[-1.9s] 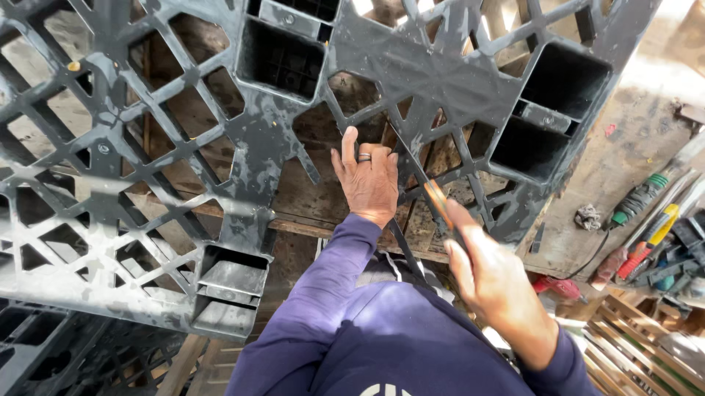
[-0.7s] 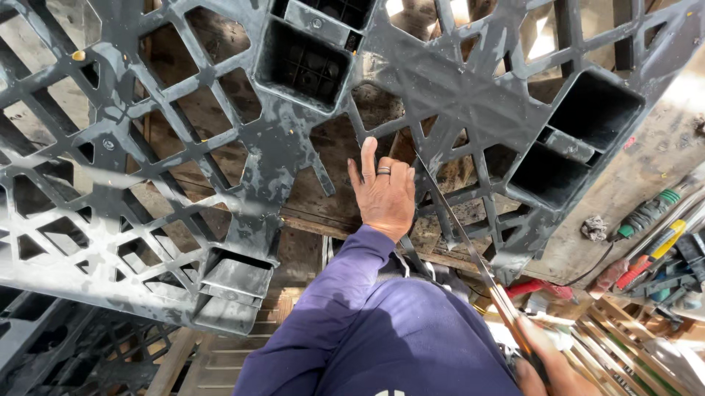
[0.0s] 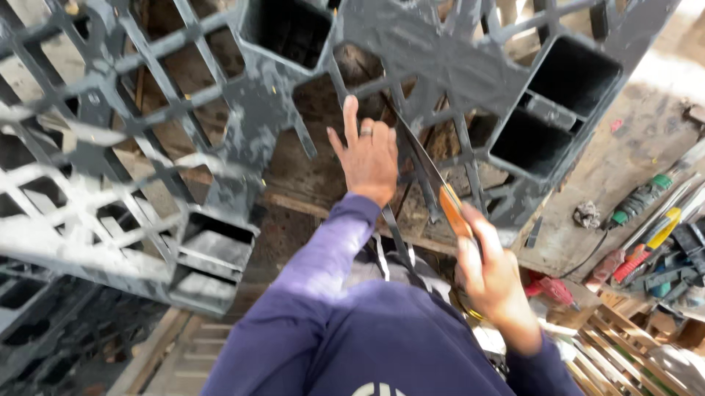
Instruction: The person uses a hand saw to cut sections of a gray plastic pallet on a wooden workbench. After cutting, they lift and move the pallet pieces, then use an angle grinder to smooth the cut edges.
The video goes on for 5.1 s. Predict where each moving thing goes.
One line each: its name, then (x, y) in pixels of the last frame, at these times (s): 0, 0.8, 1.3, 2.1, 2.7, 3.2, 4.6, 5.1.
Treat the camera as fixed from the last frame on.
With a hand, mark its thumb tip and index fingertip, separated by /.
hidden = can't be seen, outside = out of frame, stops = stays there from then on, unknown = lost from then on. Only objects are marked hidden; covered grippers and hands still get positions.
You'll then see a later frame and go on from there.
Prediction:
hand saw with orange handle: (436, 178) (453, 244) (457, 237) (436, 209) (455, 244) (446, 219) (446, 225) (462, 266)
left hand: (394, 130)/(388, 135) (390, 120)/(385, 128) (390, 123)/(385, 131) (389, 120)/(383, 126) (390, 120)/(383, 124) (390, 115)/(385, 119) (391, 122)/(388, 124) (392, 121)/(387, 127)
right hand: (467, 253)/(475, 218) (480, 317)/(491, 276) (481, 316)/(488, 275) (455, 280)/(468, 251) (472, 294)/(481, 263) (467, 283)/(475, 250) (458, 294)/(471, 252) (479, 335)/(492, 291)

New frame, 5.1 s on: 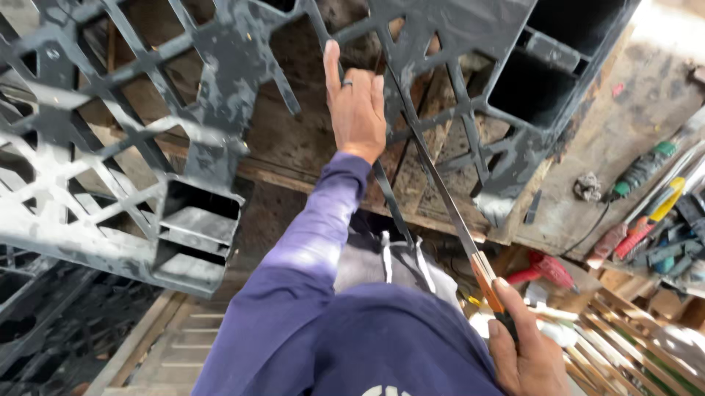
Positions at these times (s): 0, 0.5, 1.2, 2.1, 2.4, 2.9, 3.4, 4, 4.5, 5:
hand saw with orange handle: (460, 227) (457, 235) (437, 187) (445, 225) (449, 225) (485, 265) (537, 261) (667, 357) (666, 349) (510, 205)
angular gray plastic offcut: hidden hidden hidden (397, 121) (418, 197) (383, 158) (515, 255) (550, 294) hidden hidden
left hand: (379, 79)/(375, 87) (379, 82)/(372, 94) (398, 119)/(373, 78) (399, 140)/(392, 104) (427, 202)/(410, 177) (344, 145)/(357, 135) (505, 271)/(515, 241) (548, 301)/(559, 279) (567, 312)/(559, 297) (497, 241)/(500, 225)
right hand: (483, 298)/(494, 249) (476, 303)/(490, 264) (451, 246)/(463, 212) (469, 285)/(477, 256) (467, 276)/(471, 246) (497, 322)/(510, 296) (495, 328)/(512, 305) (617, 391)/(618, 381) (620, 395)/(630, 379) (527, 283)/(527, 251)

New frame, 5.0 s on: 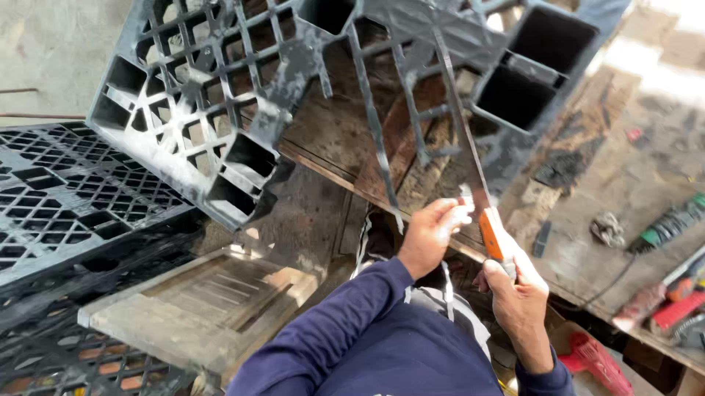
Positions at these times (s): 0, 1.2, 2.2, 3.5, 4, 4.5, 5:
hand saw with orange handle: (478, 185) (405, 129) (396, 129) (395, 144) (380, 109) (382, 111) (347, 56)
left hand: (460, 213)/(467, 203) (366, 83)/(381, 97) (363, 82)/(378, 94) (390, 97)/(373, 100) (378, 66)/(367, 78) (377, 79)/(378, 74) (366, 23)/(364, 13)
right hand: (490, 266)/(495, 237) (416, 194)/(429, 158) (409, 196)/(417, 160) (401, 201)/(420, 173) (385, 158)/(403, 131) (386, 159)/(404, 129) (356, 108)/(366, 72)

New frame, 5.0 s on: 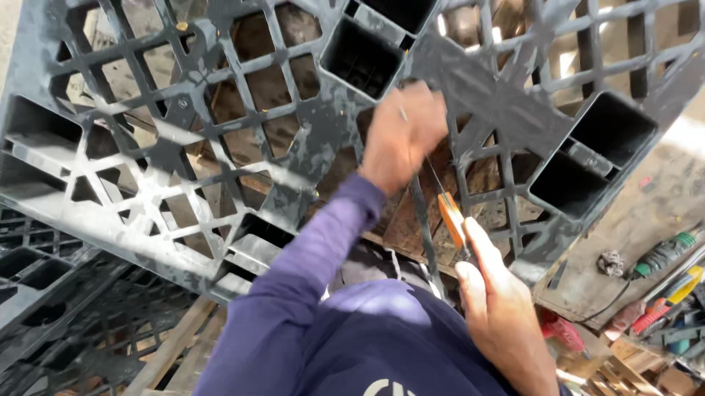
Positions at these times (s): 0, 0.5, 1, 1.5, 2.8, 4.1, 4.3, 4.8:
hand saw with orange handle: (441, 189) (436, 192) (456, 238) (452, 212) (507, 225) (511, 168) (471, 145) (498, 179)
left hand: (445, 122)/(443, 110) (423, 53)/(427, 14) (423, 54)/(416, 29) (427, 52)/(418, 25) (427, 119)/(424, 117) (433, 122)/(421, 133) (434, 129)/(425, 131) (421, 135)/(419, 132)
right hand: (469, 273)/(478, 227) (462, 283)/(474, 237) (489, 353)/(503, 303) (473, 294)/(483, 248) (563, 323)/(569, 286) (552, 223)/(537, 174) (496, 213)/(497, 178) (530, 262)/(536, 210)

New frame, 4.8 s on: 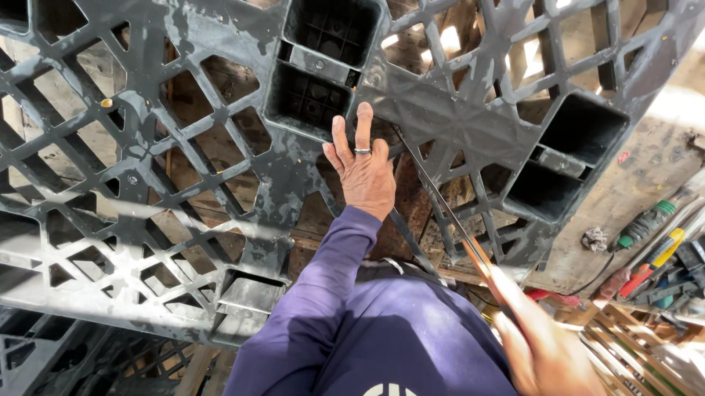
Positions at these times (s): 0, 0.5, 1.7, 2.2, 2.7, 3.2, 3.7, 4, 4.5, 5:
hand saw with orange handle: (460, 231) (469, 253) (520, 207) (566, 214) (561, 226) (560, 221) (562, 189) (561, 199) (561, 215) (528, 276)
small gray plastic offcut: hidden hidden (407, 211) (488, 310) (520, 327) (521, 322) (522, 319) (558, 328) hidden hidden
left hand: (386, 159)/(383, 158) (383, 157)/(381, 156) (407, 224)/(399, 191) (488, 315)/(492, 296) (519, 334)/(515, 322) (520, 293)/(521, 287) (520, 314)/(518, 312) (556, 327)/(553, 320) (521, 339)/(520, 318) (443, 206)/(430, 188)
right hand: (498, 319)/(499, 267) (487, 317)/(494, 272) (489, 268)/(512, 240) (553, 271)/(565, 234) (523, 275)/(556, 236) (525, 271)/(549, 239) (515, 256)/(529, 231) (525, 260)/(537, 240) (530, 270)/(546, 249) (525, 328)/(542, 297)

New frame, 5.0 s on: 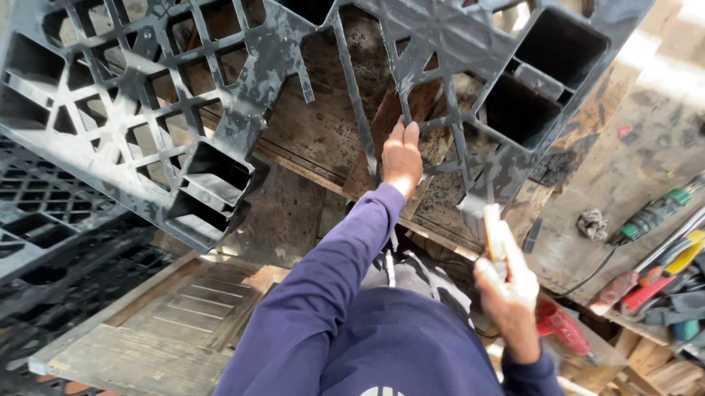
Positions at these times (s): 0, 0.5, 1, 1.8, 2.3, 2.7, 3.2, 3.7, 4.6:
hand saw with orange handle: (490, 198) (448, 185) (455, 190) outside (463, 2) (466, 36) (465, 106) (443, 132) (444, 198)
left hand: (412, 120)/(406, 110) (411, 123)/(406, 111) (480, 173)/(462, 167) outside outside/(458, 13) (455, 71)/(437, 62) (468, 112)/(454, 81) (459, 135)/(454, 120) (446, 124)/(436, 117)
right hand: (481, 260)/(504, 226) (456, 256)/(468, 219) (488, 264)/(484, 203) outside outside outside (443, 105)/(459, 110) (410, 143)/(432, 139) (412, 160)/(406, 135)

